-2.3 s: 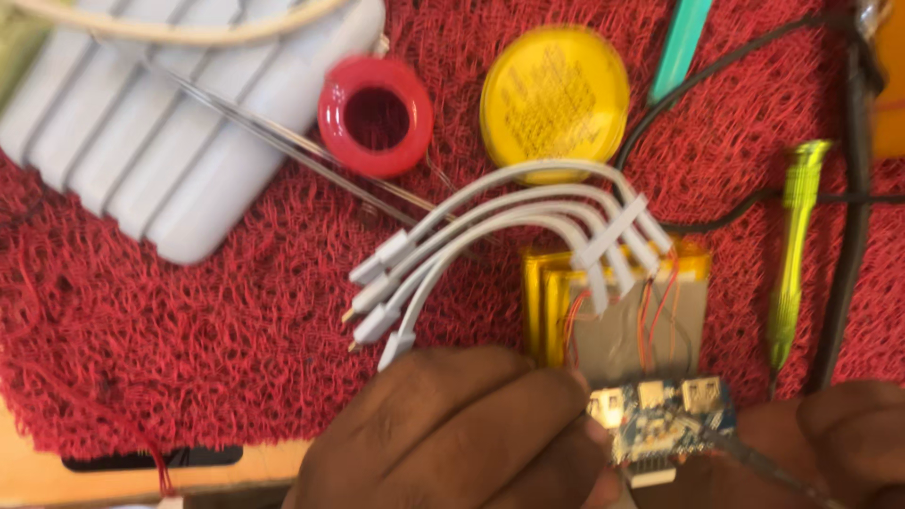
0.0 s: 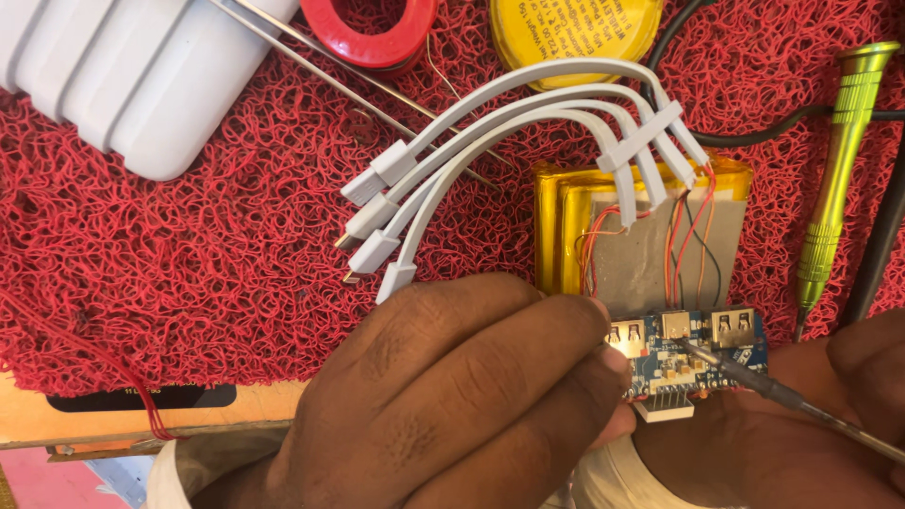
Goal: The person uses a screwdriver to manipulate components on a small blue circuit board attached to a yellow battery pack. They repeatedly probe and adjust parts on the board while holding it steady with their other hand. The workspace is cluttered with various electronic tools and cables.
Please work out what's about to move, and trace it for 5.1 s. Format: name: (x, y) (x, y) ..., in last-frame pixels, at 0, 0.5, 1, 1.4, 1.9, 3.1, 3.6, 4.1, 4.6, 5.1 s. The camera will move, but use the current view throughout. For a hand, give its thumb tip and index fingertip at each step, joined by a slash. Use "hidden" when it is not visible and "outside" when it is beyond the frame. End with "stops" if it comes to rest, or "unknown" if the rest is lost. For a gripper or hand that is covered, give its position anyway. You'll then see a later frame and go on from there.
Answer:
blue circuit board wired to battery pack: (684, 355) (703, 355) (736, 421) outside outside outside outside outside outside outside
round yellow flux tin: (575, 25) (575, 25) (575, 25) (575, 25) (575, 25) outside hidden hidden hidden hidden
left hand: (603, 400)/(607, 354) (600, 408)/(618, 363) outside/(668, 499) unknown

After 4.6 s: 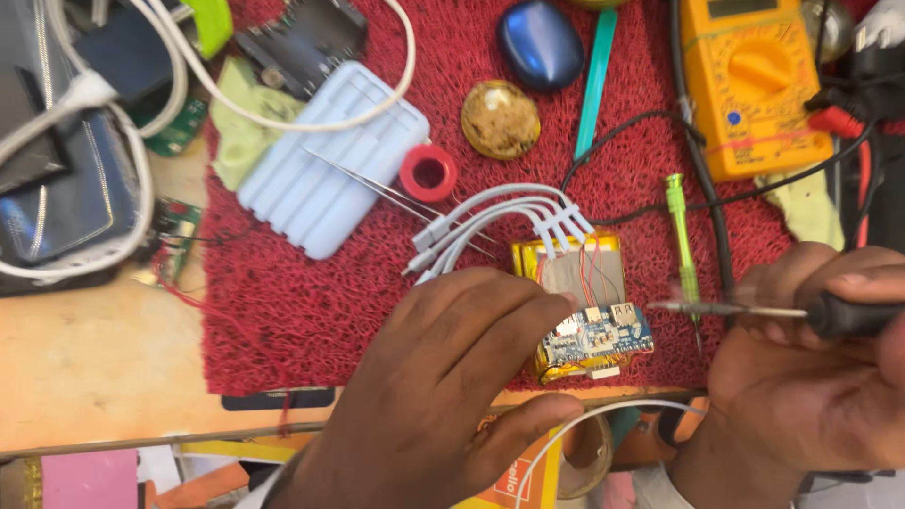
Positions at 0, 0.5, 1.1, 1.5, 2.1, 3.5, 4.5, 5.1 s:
black-handled soldering iron: (841, 315) (752, 333) (741, 333) (742, 335) (742, 333) (737, 347) (746, 360) (740, 353)
blue circuit board wired to battery pack: (597, 335) (587, 310) (586, 308) (585, 309) (582, 309) stops
left hand: (584, 417)/(565, 299) (571, 363)/(558, 288) (566, 355)/(555, 291) (564, 354)/(540, 310) (563, 358)/(541, 312) (558, 358)/(536, 315) (556, 359)/(535, 318) unknown
right hand: (901, 351)/(833, 322) (796, 379)/(766, 356) (790, 383)/(748, 353) (801, 388)/(751, 356) (809, 392)/(746, 357) (781, 389)/(751, 377) (791, 411)/(762, 382) (781, 394)/(761, 373)

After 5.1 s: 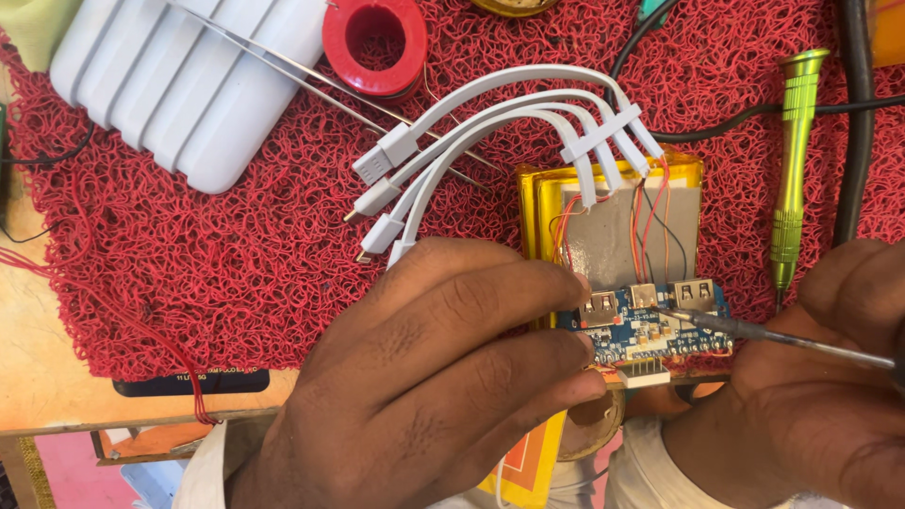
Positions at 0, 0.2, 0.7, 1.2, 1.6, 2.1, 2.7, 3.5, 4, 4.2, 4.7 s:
black-handled soldering iron: (863, 358) (861, 357) (857, 365) (854, 371) (862, 391) (867, 424) (871, 448) (854, 461) (851, 469) (853, 468) (863, 358)
blue circuit board wired to battery pack: (645, 324) (645, 323) (642, 327) (635, 327) (633, 337) (636, 338) (638, 346) (638, 345) (631, 348) (625, 344) (622, 276)
right hand: outside/(876, 377) outside/(862, 381) outside/(854, 387) outside/(859, 390) outside/(846, 392) unknown

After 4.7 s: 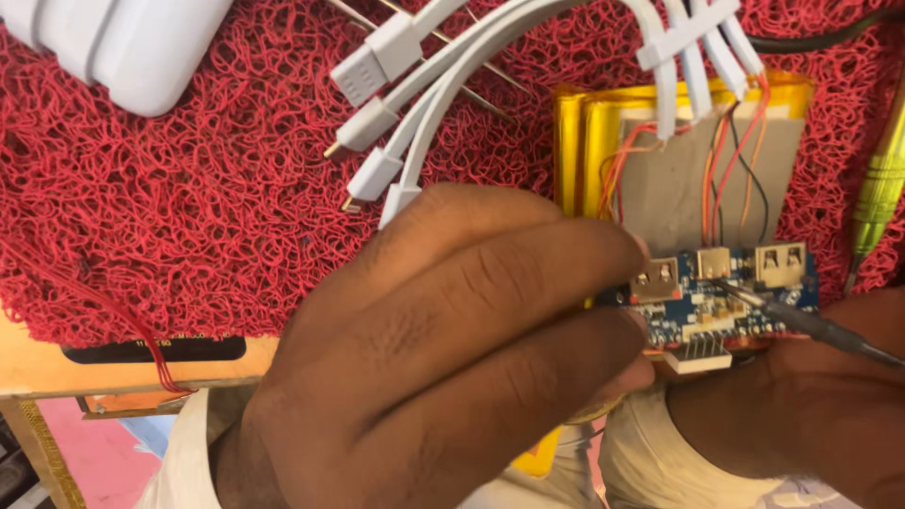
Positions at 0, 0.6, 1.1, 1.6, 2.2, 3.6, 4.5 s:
black-handled soldering iron: (877, 352) (870, 373) (867, 414) (874, 426) (877, 441) (884, 437) hidden
blue circuit board wired to battery pack: (715, 298) (693, 318) (683, 349) (679, 357) (685, 369) stops
left hand: (633, 409)/(627, 311) (623, 424)/(614, 323) (610, 438)/(597, 358) (607, 435)/(579, 373) (552, 485)/(589, 354) (550, 482)/(580, 365) (545, 462)/(577, 366)
right hand: outside/(892, 391) outside/(900, 385) outside outside outside outside unknown

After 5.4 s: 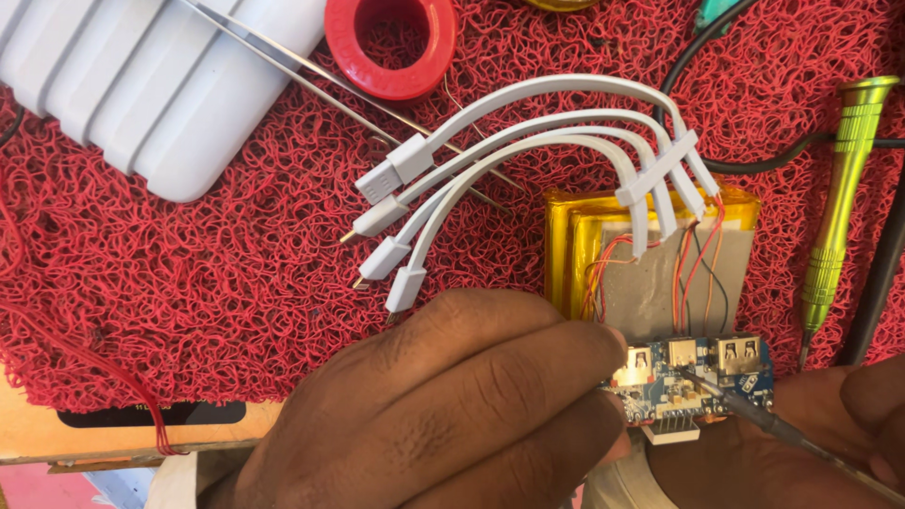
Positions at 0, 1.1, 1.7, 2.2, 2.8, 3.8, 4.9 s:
black-handled soldering iron: (855, 474) (857, 474) (858, 477) (858, 473) (860, 476) (863, 491) (867, 417)
blue circuit board wired to battery pack: (684, 380) (681, 379) (683, 379) (685, 380) (678, 382) (674, 389) (671, 351)
left hand: (557, 434)/(594, 383) (557, 435)/(591, 388) (556, 436)/(590, 385) (553, 439)/(592, 379) (543, 447)/(588, 384) (557, 439)/(580, 400) (594, 425)/(589, 344)
right hand: outside/(904, 390) outside outside outside outside outside outside

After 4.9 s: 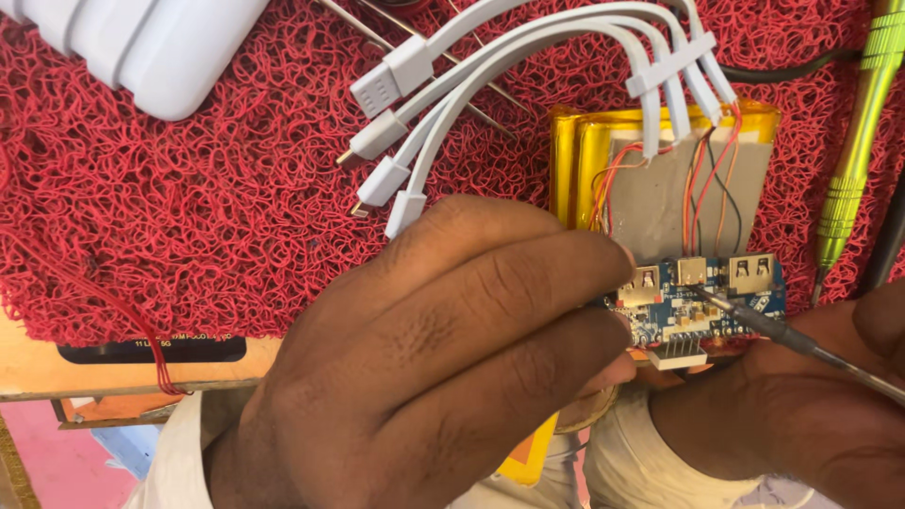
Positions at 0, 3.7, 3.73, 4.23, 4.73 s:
black-handled soldering iron: (870, 380) (865, 394) (865, 394) (864, 396) (865, 403)
left hand: (603, 383)/(602, 295) (620, 409)/(627, 310) (617, 410)/(625, 310) (616, 414)/(617, 319) (626, 414)/(624, 326)

